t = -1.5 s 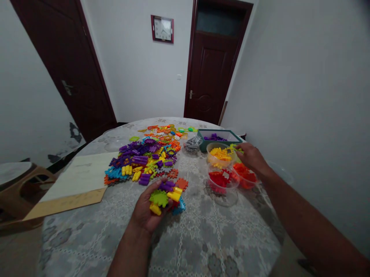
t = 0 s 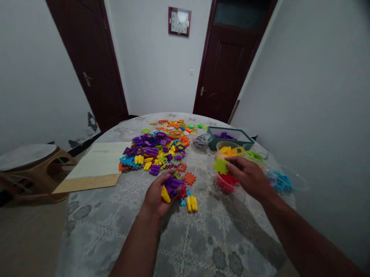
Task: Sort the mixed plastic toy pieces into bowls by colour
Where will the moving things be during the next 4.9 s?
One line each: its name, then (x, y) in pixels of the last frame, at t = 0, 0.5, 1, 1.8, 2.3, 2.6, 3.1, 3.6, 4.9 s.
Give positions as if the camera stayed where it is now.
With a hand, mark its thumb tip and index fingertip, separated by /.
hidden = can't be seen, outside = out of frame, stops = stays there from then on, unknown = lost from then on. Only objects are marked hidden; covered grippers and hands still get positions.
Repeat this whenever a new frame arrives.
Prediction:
yellow double-tube block: (192, 204) (192, 204) (192, 204) (192, 204) (192, 204) (192, 204) (192, 204) (192, 204) (216, 167)
yellow double-tube block: (165, 195) (167, 195) (169, 200) (172, 200) (170, 198) (170, 198) (171, 200) (168, 196) (165, 192)
purple tube block: (174, 183) (178, 183) (181, 187) (183, 187) (231, 130) hidden hidden hidden hidden
purple tube block: hidden hidden (175, 181) (174, 180) (174, 180) (176, 180) (180, 176) (223, 127) hidden
purple tube block: (171, 192) (172, 192) (175, 196) (177, 196) (174, 194) (175, 194) (176, 198) (173, 193) (169, 189)
green toothed square frame: hidden hidden hidden hidden (182, 184) (182, 185) (180, 184) (178, 184) (171, 179)
left hand: (172, 175)/(174, 171) (176, 180)/(175, 169) (181, 186)/(181, 170) (183, 184)/(182, 171) (178, 177)/(179, 172) (174, 173)/(181, 173) (175, 172)/(184, 175) (172, 171)/(178, 174) (163, 170)/(169, 171)
right hand: (229, 164)/(225, 160) (267, 152)/(262, 147) (197, 190)/(189, 178) (190, 192)/(185, 189) (227, 132)/(227, 130) (205, 158)/(202, 154) (184, 184)/(178, 173) (221, 132)/(221, 129) (219, 170)/(219, 167)

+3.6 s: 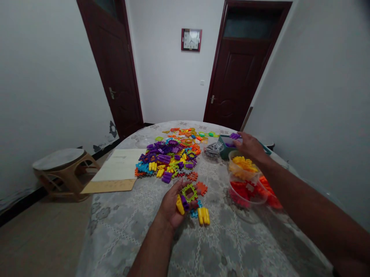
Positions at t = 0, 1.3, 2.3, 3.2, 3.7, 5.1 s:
yellow double-tube block: (203, 216) (228, 178) hidden hidden hidden hidden
green toothed square frame: (189, 193) (183, 187) (180, 187) (185, 189) (185, 187) (204, 190)
left hand: (183, 180)/(190, 183) (175, 178)/(181, 179) (176, 179)/(179, 181) (174, 178)/(182, 180) (179, 178)/(186, 178) (203, 191)/(200, 192)
right hand: (233, 142)/(233, 138) (231, 181)/(231, 178) (182, 204)/(177, 201) (222, 171)/(218, 164) (185, 211)/(175, 204) (210, 192)/(206, 185)

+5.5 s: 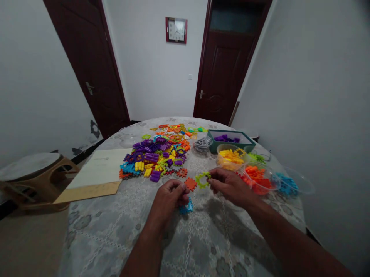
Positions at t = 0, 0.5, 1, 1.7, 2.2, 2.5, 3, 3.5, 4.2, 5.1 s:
green toothed square frame: (203, 180) (240, 158) hidden hidden hidden hidden hidden hidden hidden hidden
handful of mixed toy pieces: hidden hidden hidden (148, 166) (148, 166) (145, 168) (149, 169) (161, 183) (175, 189) (185, 179)
left hand: (187, 184)/(185, 190) (186, 182)/(182, 184) (177, 179)/(174, 180) (161, 180)/(160, 177) (139, 165)/(133, 161) (133, 155)/(127, 156) (142, 155)/(140, 156) (156, 169)/(152, 166) (174, 176)/(166, 173) (189, 175)/(182, 173)
right hand: (209, 179)/(207, 179) (249, 164)/(244, 160) (259, 148)/(257, 147) (178, 199)/(177, 185) (177, 206)/(175, 189) (180, 200)/(176, 187) (178, 199)/(177, 183) (177, 199)/(177, 184) (186, 191)/(182, 179) (194, 181)/(188, 172)

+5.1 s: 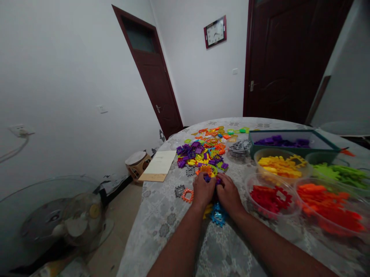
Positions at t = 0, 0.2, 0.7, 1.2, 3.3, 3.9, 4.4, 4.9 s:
handful of mixed toy pieces: (210, 181) (212, 181) (214, 182) (210, 180) (197, 177) (201, 177) (203, 179) (206, 187)
solid blue toothed tile: hidden hidden hidden hidden (199, 185) (355, 176) hidden hidden
orange toothed piece: hidden hidden hidden hidden hidden (197, 163) (201, 163) (209, 171)
blue toothed square frame: hidden hidden hidden hidden (195, 178) (198, 179) (200, 181) (203, 189)
left hand: (214, 178)/(209, 174) (216, 177)/(212, 174) (218, 176)/(213, 172) (215, 175)/(211, 170) (195, 167)/(194, 167) (200, 169)/(199, 167) (204, 172)/(203, 169) (209, 179)/(209, 175)
right hand: (220, 184)/(215, 174) (220, 184)/(215, 175) (221, 180)/(215, 174) (218, 177)/(213, 174) (204, 190)/(200, 184) outside outside (229, 180)/(227, 171)

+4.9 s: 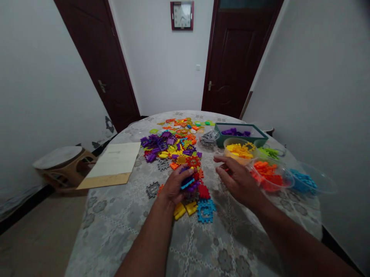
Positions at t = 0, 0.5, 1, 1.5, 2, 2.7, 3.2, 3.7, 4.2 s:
orange toothed piece: (193, 162) (222, 158) (261, 161) hidden hidden hidden hidden hidden hidden
blue toothed square frame: (187, 183) (188, 184) (186, 179) (189, 180) (185, 183) (207, 171) (307, 169) hidden hidden
left hand: (195, 171)/(192, 167) (196, 172)/(194, 166) (191, 166)/(189, 163) (192, 166)/(190, 164) (188, 164)/(188, 162) (188, 164)/(188, 167) (191, 167)/(189, 165) (193, 169)/(191, 165) (189, 165)/(190, 166)
right hand: (219, 169)/(214, 160) (228, 159)/(223, 155) (273, 167)/(264, 160) (266, 167)/(259, 158) (191, 184)/(184, 183) (215, 174)/(209, 170) (315, 167)/(312, 164) (260, 170)/(255, 164) (191, 180)/(189, 165)

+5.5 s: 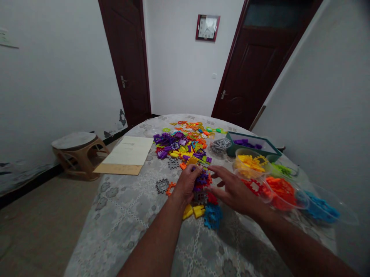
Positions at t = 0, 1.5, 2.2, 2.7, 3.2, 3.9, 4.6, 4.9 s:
handful of mixed toy pieces: (201, 179) (203, 182) (209, 178) (202, 176) (201, 176) (201, 179) (204, 185) (208, 192)
purple plastic piece: (202, 178) (209, 179) (215, 171) hidden hidden hidden hidden hidden
yellow double-tube block: hidden hidden (206, 172) (203, 168) (201, 168) (202, 169) (212, 176) (222, 187)
left hand: (205, 166)/(201, 170) (209, 169)/(206, 170) (214, 172)/(209, 170) (210, 169)/(203, 167) (208, 167)/(202, 167) (208, 167)/(202, 166) (214, 176)/(211, 173) (222, 185)/(218, 181)
right hand: (211, 187)/(206, 168) (211, 185)/(206, 173) (216, 174)/(214, 178) (244, 155)/(245, 161) (226, 168)/(222, 164) (224, 185)/(222, 180) (237, 187)/(232, 179) (219, 194)/(215, 178)

